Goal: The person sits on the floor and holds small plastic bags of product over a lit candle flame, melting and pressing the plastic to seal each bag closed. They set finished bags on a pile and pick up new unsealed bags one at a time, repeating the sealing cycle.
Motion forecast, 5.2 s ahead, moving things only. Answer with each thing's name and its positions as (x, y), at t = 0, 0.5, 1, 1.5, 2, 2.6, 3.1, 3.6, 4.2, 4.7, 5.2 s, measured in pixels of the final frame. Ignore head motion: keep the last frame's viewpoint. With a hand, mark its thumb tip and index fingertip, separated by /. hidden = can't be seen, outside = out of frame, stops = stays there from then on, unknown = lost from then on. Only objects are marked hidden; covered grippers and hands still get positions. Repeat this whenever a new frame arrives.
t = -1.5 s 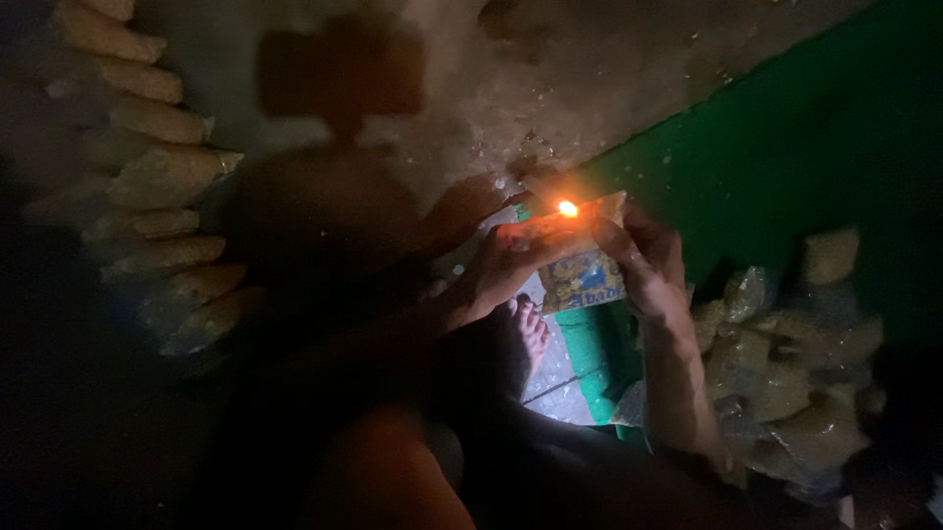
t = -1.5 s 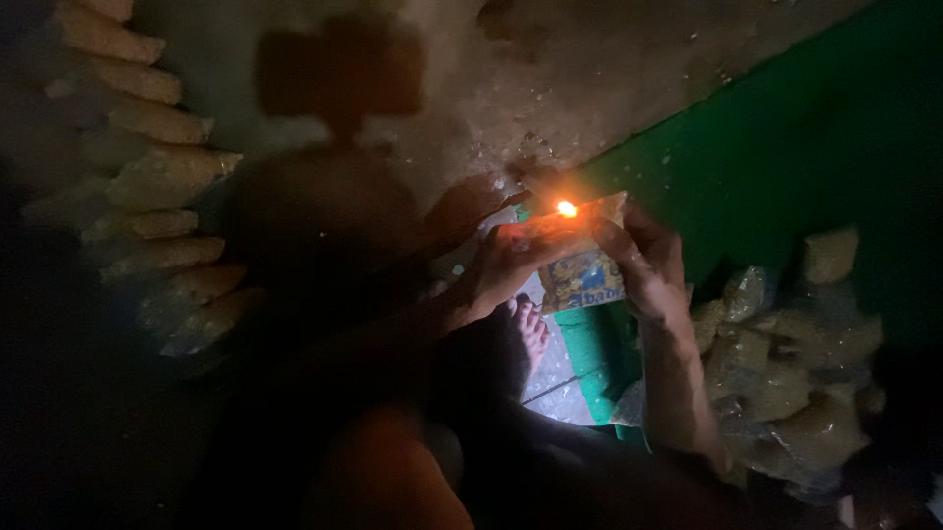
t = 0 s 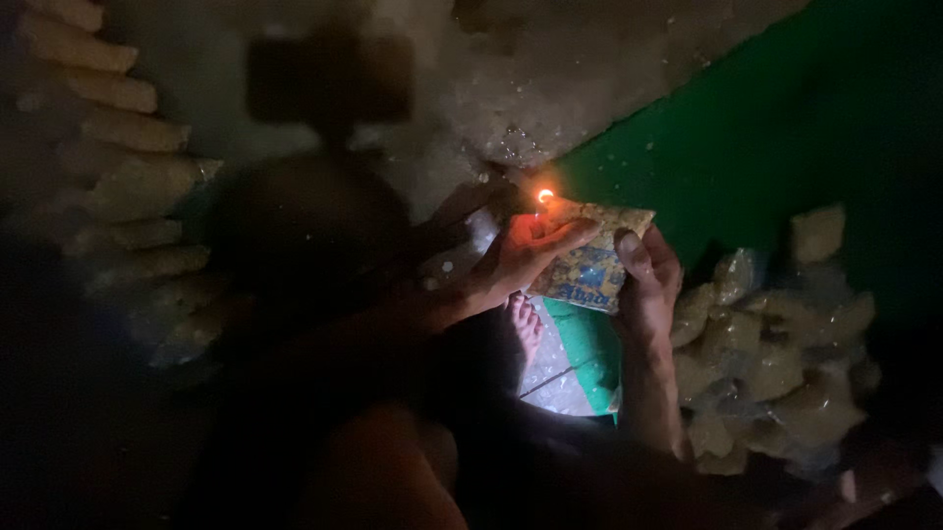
small plastic bag of grain with blue label: (589, 258) (653, 406) hidden hidden hidden hidden hidden hidden hidden hidden hidden
small plastic bag of grain with blue label: hidden hidden hidden (255, 203) (494, 263) (484, 232) (500, 256) (505, 276) (551, 270) (561, 262) (566, 254)
left hand: (575, 230)/(583, 216) (441, 321)/(452, 285) (137, 228)/(111, 199) (277, 240)/(278, 226) (470, 273)/(474, 232) (460, 220)/(465, 212) (493, 288)/(501, 249) (508, 291)/(511, 256) (530, 263)/(530, 254) (538, 251)/(548, 233) (543, 246)/(554, 225)
right hand: (628, 251)/(618, 221) (676, 439)/(667, 415) (538, 316)/(540, 290) (447, 304)/(438, 246) (489, 285)/(487, 223) (524, 234)/(512, 227) (524, 253)/(521, 236) (517, 273)/(510, 241) (544, 243)/(538, 234) (574, 228)/(565, 209) (581, 220)/(570, 213)

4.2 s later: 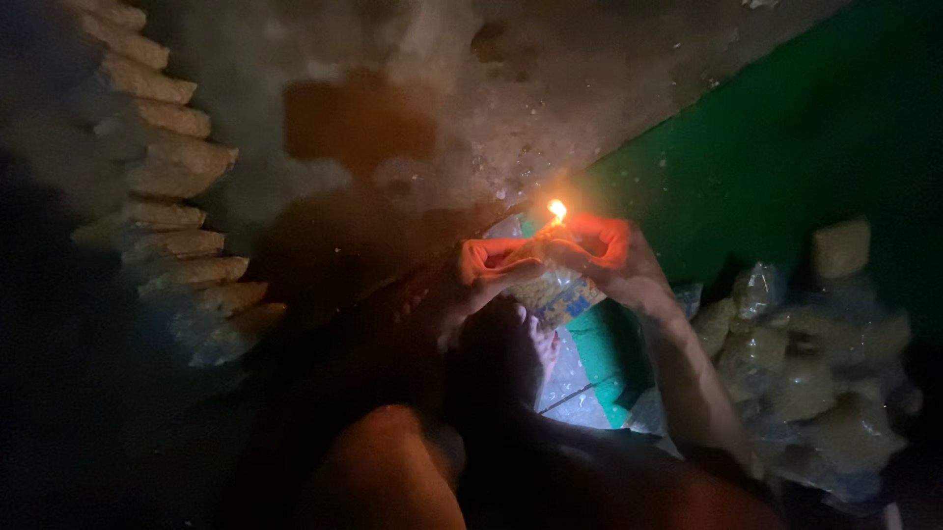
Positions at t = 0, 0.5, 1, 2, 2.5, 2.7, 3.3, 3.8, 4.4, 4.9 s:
small plastic bag of grain with blue label: (557, 280) (567, 272) (571, 264) (587, 267) (595, 273) (595, 275) (593, 304) hidden hidden hidden
small plastic bag of grain with blue label: hidden hidden hidden hidden hidden hidden hidden hidden (179, 198) (489, 277)
left hand: (537, 274)/(539, 267) (545, 262)/(556, 246) (549, 256)/(560, 237) (575, 234)/(581, 239) (585, 243)/(589, 251) (588, 241)/(593, 252) (581, 272)/(587, 253) (478, 323)/(481, 309) (209, 181)/(200, 170) (486, 289)/(486, 251)
right hand: (547, 251)/(543, 244) (577, 238)/(570, 221) (584, 230)/(574, 224) (620, 239)/(606, 227) (632, 248)/(620, 228) (637, 254)/(625, 226) (631, 297)/(619, 277) (706, 448)/(710, 428) (527, 307)/(525, 286) (497, 296)/(493, 247)

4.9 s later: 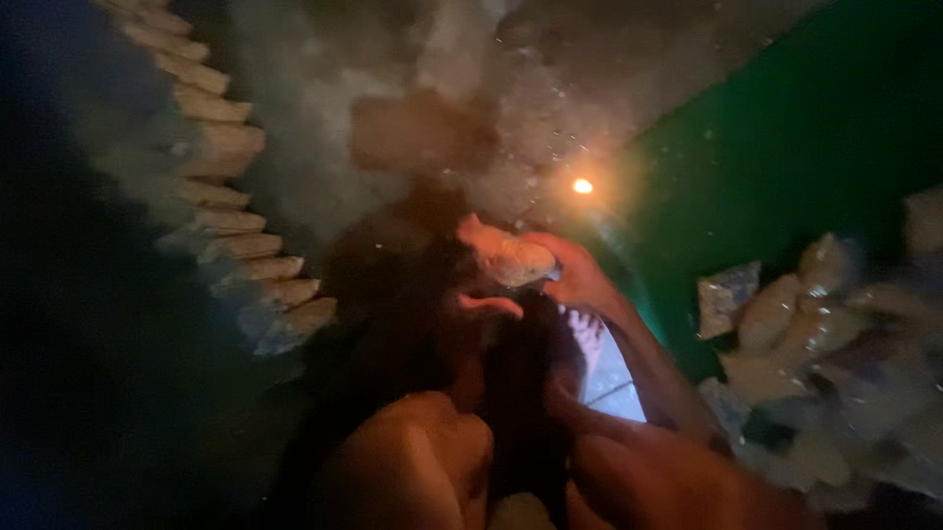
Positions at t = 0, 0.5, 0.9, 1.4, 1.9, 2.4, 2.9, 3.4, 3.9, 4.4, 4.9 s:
small plastic bag of grain with blue label: (517, 261) (561, 263) (545, 266) (563, 271) (559, 274) (580, 256) (588, 241) (590, 225) (599, 221) (608, 229) (622, 240)
left hand: (511, 271)/(508, 233) (530, 265)/(538, 242) (514, 256)/(525, 252) (554, 291)/(569, 254) (567, 292)/(567, 254) (566, 251)/(576, 233) (571, 238)/(584, 221) (568, 221)/(583, 207) (579, 205)/(599, 199) (602, 202)/(615, 198) (612, 207)/(621, 200)
right hand: (528, 280)/(519, 231) (574, 289)/(575, 230) (582, 268)/(571, 264) (577, 287)/(580, 248) (572, 273)/(565, 245) (573, 217)/(568, 198) (591, 204)/(592, 200) (599, 190)/(591, 175) (618, 190)/(610, 173) (637, 201)/(631, 173) (657, 223)/(654, 200)

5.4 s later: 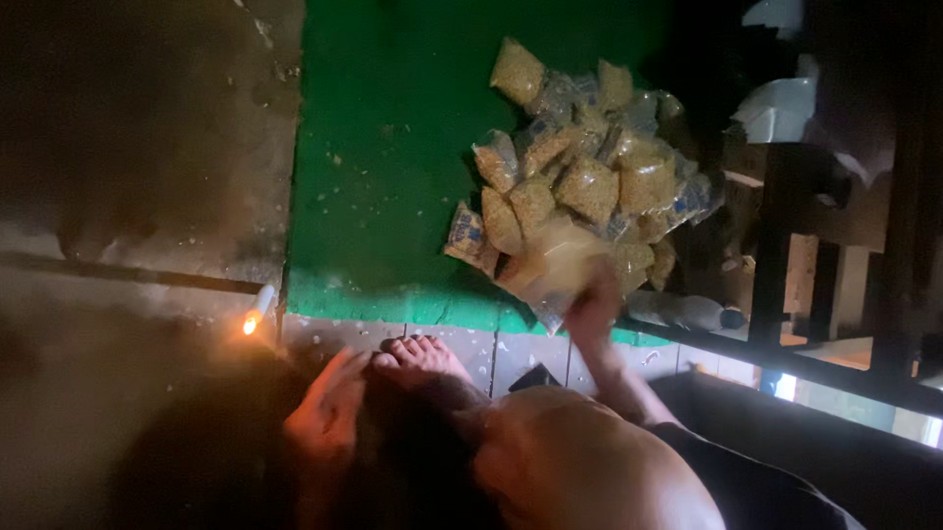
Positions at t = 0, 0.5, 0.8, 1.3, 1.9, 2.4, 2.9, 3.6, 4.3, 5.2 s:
small plastic bag of grain with blue label: hidden hidden outside (299, 320) (306, 314) (314, 309) (312, 318) (241, 306) (235, 287) (253, 266)
left hand: (348, 385)/(343, 357) outside outside (333, 342)/(278, 316) (314, 313)/(317, 302) (359, 319)/(327, 301) (364, 309)/(338, 285) (316, 291)/(321, 271) (323, 270)/(323, 251) (309, 245)/(327, 235)
right hand: (563, 282)/(562, 270) (397, 303)/(385, 288) (383, 334)/(353, 328) (342, 324)/(298, 302) (370, 282)/(357, 283) (367, 272)/(358, 270) (357, 302)/(331, 281) (305, 271)/(293, 258) (283, 246)/(278, 247) (320, 224)/(304, 210)

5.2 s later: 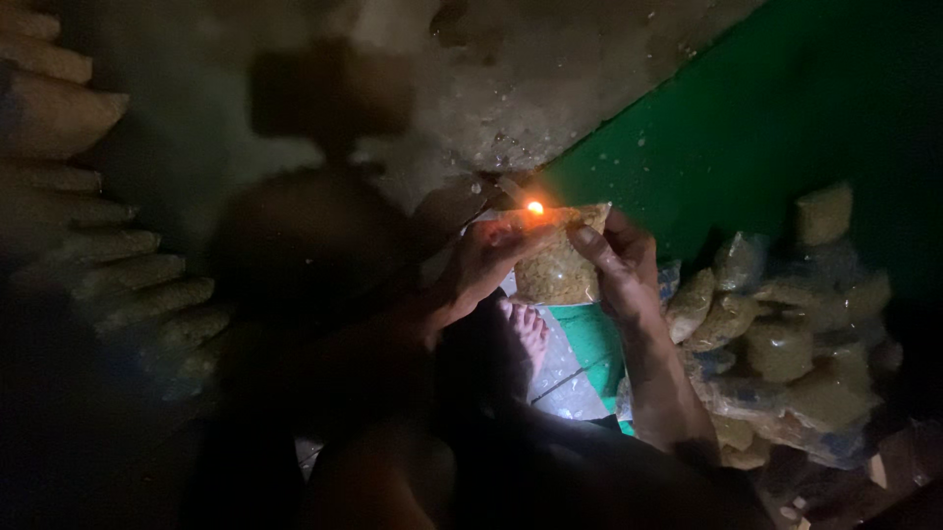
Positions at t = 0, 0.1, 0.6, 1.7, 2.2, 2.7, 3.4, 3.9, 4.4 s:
small plastic bag of grain with blue label: (558, 261) (562, 262) (575, 268) (781, 414) hidden hidden (815, 392) stops
small plastic bag of grain with blue label: hidden hidden hidden hidden hidden (345, 234) (494, 268) (489, 275) (505, 286)
left hand: (543, 232)/(552, 230) (547, 233)/(551, 235) (563, 233)/(568, 233) (505, 349)/(512, 329) (59, 176)/outside (339, 247)/(326, 234) (461, 275)/(466, 258) (453, 272)/(457, 263) (499, 310)/(502, 271)
right hand: (581, 234)/(573, 204) (584, 238)/(576, 206) (599, 246)/(593, 214) (741, 428)/(739, 415) (570, 307)/(569, 289) (436, 313)/(429, 245) (519, 288)/(508, 246) (529, 281)/(514, 272) (519, 296)/(520, 260)

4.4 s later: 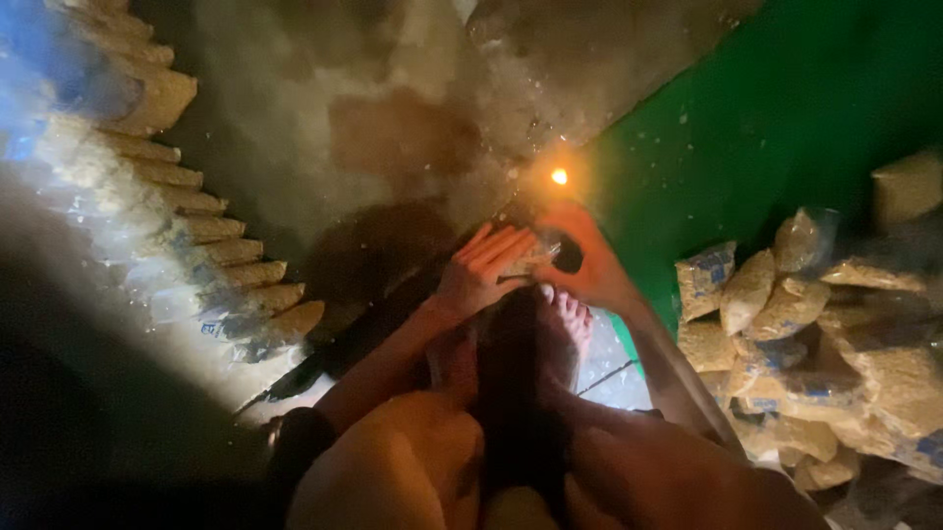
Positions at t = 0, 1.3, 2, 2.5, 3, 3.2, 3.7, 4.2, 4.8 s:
small plastic bag of grain with blue label: (530, 259) (581, 234) (585, 218) (591, 214) (601, 217) (603, 219) (605, 225) (619, 328) hidden
left hand: (525, 284)/(526, 242) (558, 233)/(567, 207) (567, 210)/(579, 194) (571, 196)/(583, 191) (581, 190)/(594, 198) (585, 190)/(596, 198) (594, 187)/(606, 194) (562, 298)/(563, 297) (20, 19)/outside
right hand: (547, 271)/(546, 233) (566, 195)/(562, 191) (596, 175)/(593, 181) (608, 173)/(599, 164) (634, 186)/(633, 188) (637, 191)/(634, 191) (642, 206)/(644, 192) (662, 342)/(674, 332) (629, 305)/(627, 282)

